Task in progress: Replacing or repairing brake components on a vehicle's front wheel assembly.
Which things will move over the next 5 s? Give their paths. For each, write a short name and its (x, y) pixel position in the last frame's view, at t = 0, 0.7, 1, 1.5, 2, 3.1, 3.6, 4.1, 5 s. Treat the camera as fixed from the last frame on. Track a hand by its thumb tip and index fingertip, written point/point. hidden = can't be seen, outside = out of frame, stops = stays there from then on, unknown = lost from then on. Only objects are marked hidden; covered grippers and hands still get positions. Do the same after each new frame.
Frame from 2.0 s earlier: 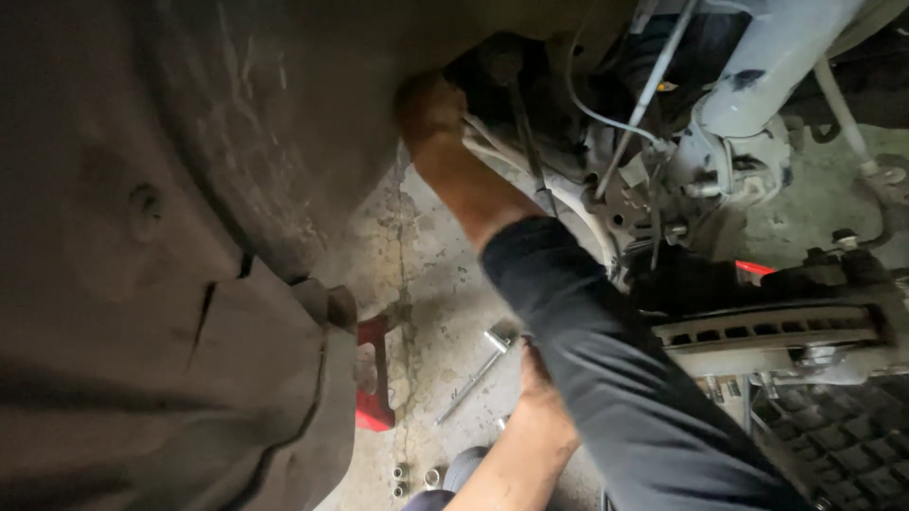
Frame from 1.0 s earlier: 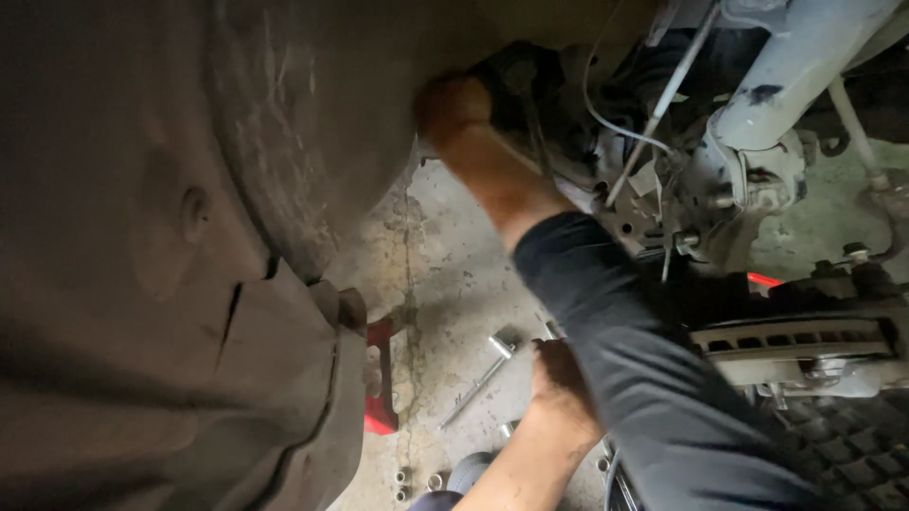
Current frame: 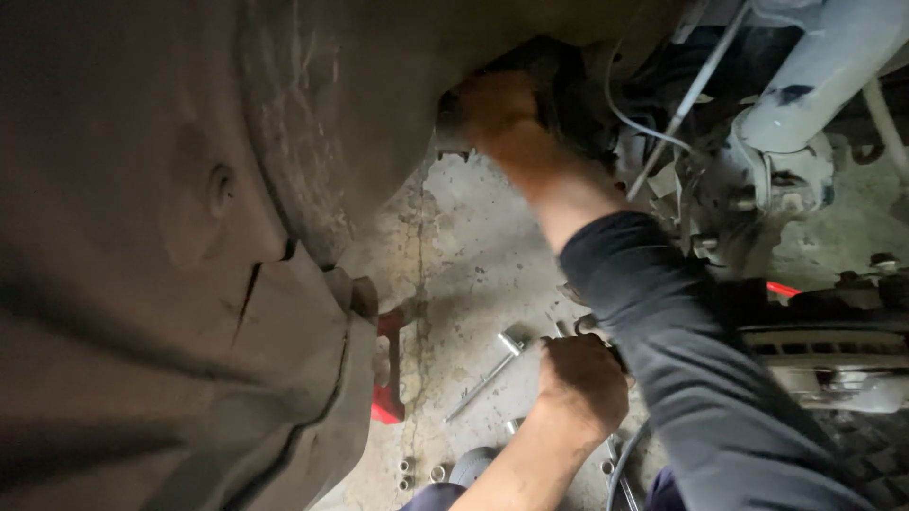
metal wrench: (495, 118) (497, 115) (495, 114) (496, 104) (487, 108) (476, 106) (500, 112) (496, 112) (493, 104)
left hand: (611, 385)/(601, 382) (632, 382)/(603, 376) (633, 385)/(604, 374) (632, 377)/(604, 364) (629, 366)/(593, 343) (636, 364)/(603, 331) (631, 374)/(605, 324) (649, 368)/(613, 330) (652, 372)/(615, 322)
right hand: (475, 125)/(481, 117) (501, 143)/(532, 132) (518, 145)/(543, 142) (527, 128)/(530, 126) (517, 129)/(521, 133) (503, 124)/(503, 127) (523, 129)/(528, 124) (500, 134)/(520, 131) (515, 133)/(524, 129)

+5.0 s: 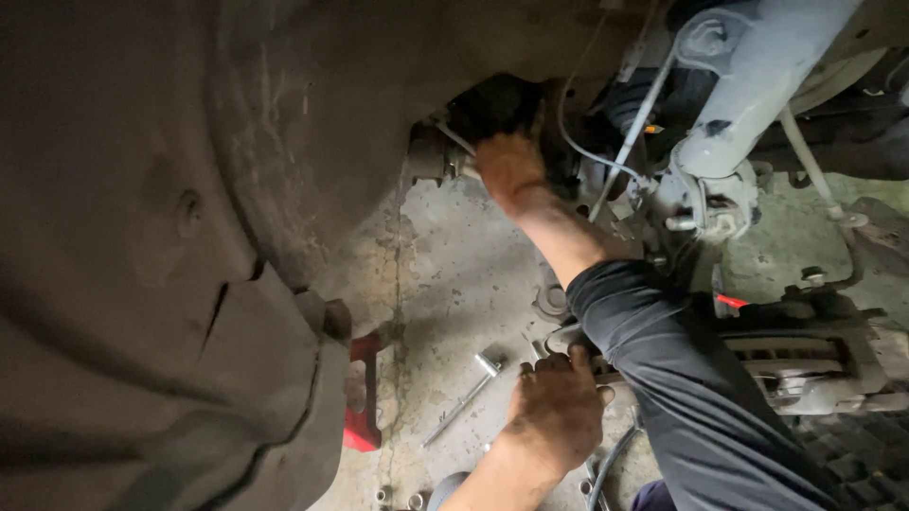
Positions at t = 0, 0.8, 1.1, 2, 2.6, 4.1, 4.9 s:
left hand: (608, 396)/(574, 348) (601, 396)/(572, 347) (612, 405)/(595, 359) (585, 434)/(574, 412) (623, 410)/(611, 365) (615, 408)/(606, 372) (609, 403)/(578, 372)
right hand: (484, 168)/(493, 166) (483, 156)/(484, 159) (478, 180)/(467, 150) (470, 149)/(483, 159) (442, 162)/(448, 163) (432, 149)/(438, 140) (484, 175)/(496, 168)

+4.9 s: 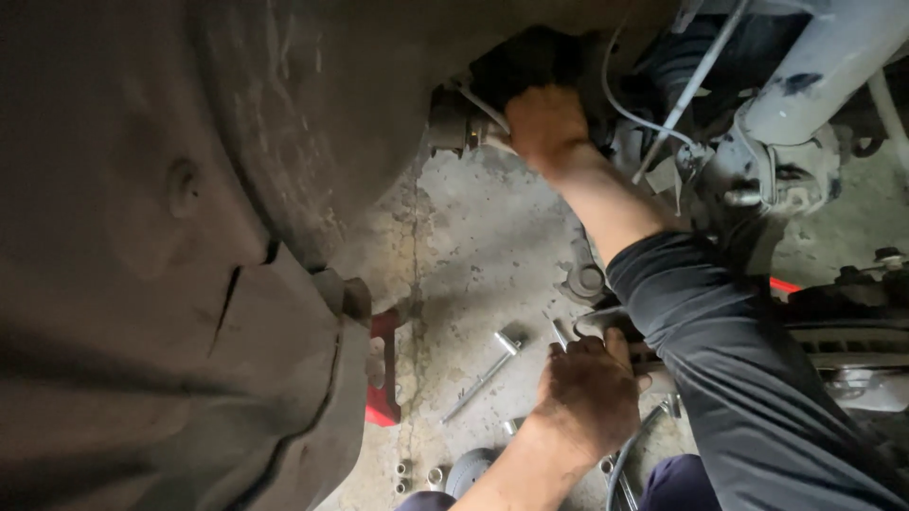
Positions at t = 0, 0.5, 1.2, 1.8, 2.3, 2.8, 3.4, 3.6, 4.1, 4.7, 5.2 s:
metal wrench: (490, 111) (493, 107) (497, 102) (480, 98) (480, 88) (493, 103) (490, 104) (489, 104) (486, 104) (483, 115) (483, 117)
left hand: (645, 380)/(610, 346) (653, 380)/(634, 331) (643, 372)/(610, 329) (627, 378)/(611, 342) (623, 379)/(608, 346) (614, 369)/(600, 330) (638, 383)/(624, 345) (633, 376)/(611, 331) (623, 380)/(598, 349) (618, 380)/(599, 342) (624, 389)/(599, 357)
right hand: (511, 130)/(524, 123) (455, 105)/(470, 108) (491, 126)/(529, 113) (500, 126)/(516, 126) (487, 107)/(499, 94) (506, 120)/(507, 124) (476, 132)/(484, 128) (482, 136)/(487, 135) (502, 112)/(510, 102) (494, 141)/(519, 139) (457, 98)/(465, 85)

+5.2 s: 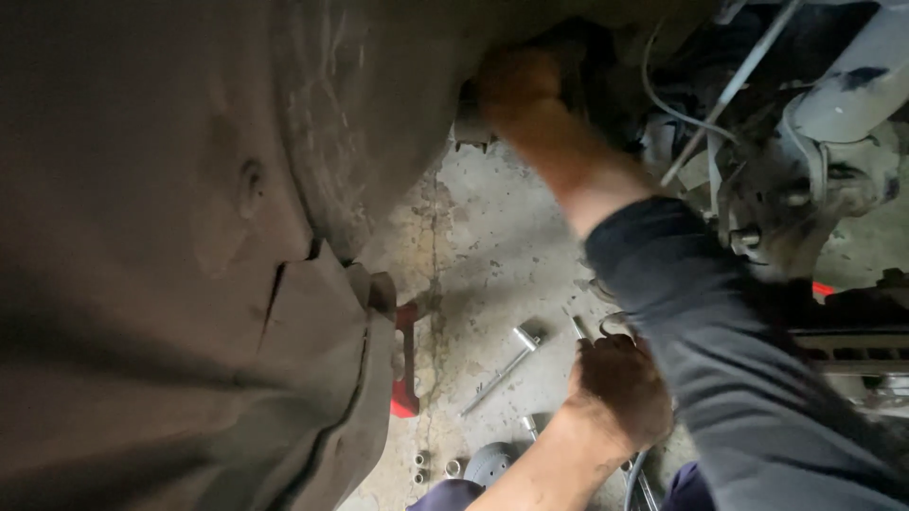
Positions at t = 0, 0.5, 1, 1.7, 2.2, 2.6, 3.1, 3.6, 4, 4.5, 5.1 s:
metal wrench: (517, 112) (517, 115) hidden hidden (524, 103) (513, 92) (535, 101) (520, 95) (509, 90) (505, 94) (520, 108)
left hand: (667, 400)/(638, 365) (660, 395)/(640, 359) (679, 417)/(659, 384) (681, 397)/(650, 362) (662, 397)/(643, 350) (667, 395)/(640, 353) (665, 392)/(646, 359) (674, 400)/(644, 364) (663, 404)/(649, 368) (674, 398)/(640, 362) (677, 394)/(643, 358)
right hand: (490, 93)/(499, 79) (544, 126)/(561, 122) (464, 101)/(474, 88) (494, 100)/(506, 87) (550, 129)/(561, 124) (520, 115)/(535, 103) (536, 129)/(568, 122) (516, 101)/(523, 93) (537, 124)/(550, 121) (508, 117)/(526, 101) (548, 126)/(566, 122)

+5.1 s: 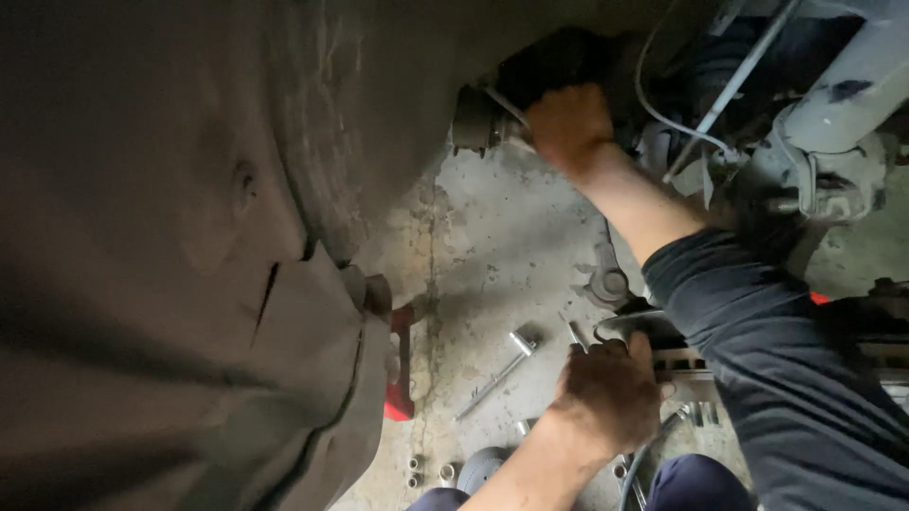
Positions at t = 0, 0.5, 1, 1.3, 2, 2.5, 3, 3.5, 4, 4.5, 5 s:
metal wrench: (511, 108) (522, 104) (523, 106) (520, 104) (527, 99) (526, 100) (525, 100) (521, 99) (516, 98) (530, 105) (528, 102)
left hand: (663, 388)/(631, 353) (670, 379)/(635, 352) (670, 377)/(633, 344) (667, 382)/(632, 349) (671, 380)/(633, 346) (672, 386)/(651, 354) (664, 384)/(635, 348) (664, 388)/(633, 348) (658, 373)/(630, 323) (659, 384)/(634, 338) (655, 385)/(633, 340)
right hand: (539, 125)/(556, 122) (536, 88)/(585, 27) (542, 101)/(566, 105) (535, 93)/(555, 77) (523, 89)/(552, 109) (460, 101)/(465, 97) (555, 110)/(564, 111) (515, 108)/(524, 99) (516, 112)/(539, 109) (550, 122)/(569, 112) (495, 114)/(503, 111)

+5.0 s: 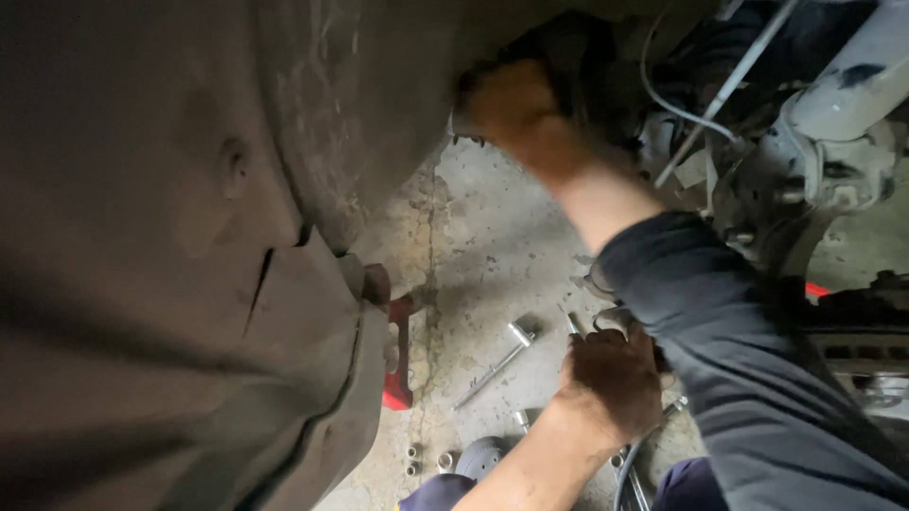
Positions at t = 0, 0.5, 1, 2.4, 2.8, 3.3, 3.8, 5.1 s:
left hand: (652, 390)/(631, 345) (661, 383)/(635, 348) (670, 386)/(634, 347) (669, 386)/(639, 348) (685, 392)/(659, 348) (662, 385)/(639, 349) (676, 382)/(638, 350) (658, 376)/(636, 343)
right hand: (495, 120)/(503, 117) (527, 129)/(557, 121) (544, 124)/(559, 124) (514, 121)/(544, 112) (475, 110)/(472, 85) (551, 126)/(571, 120) (535, 133)/(553, 135) (544, 119)/(571, 119)

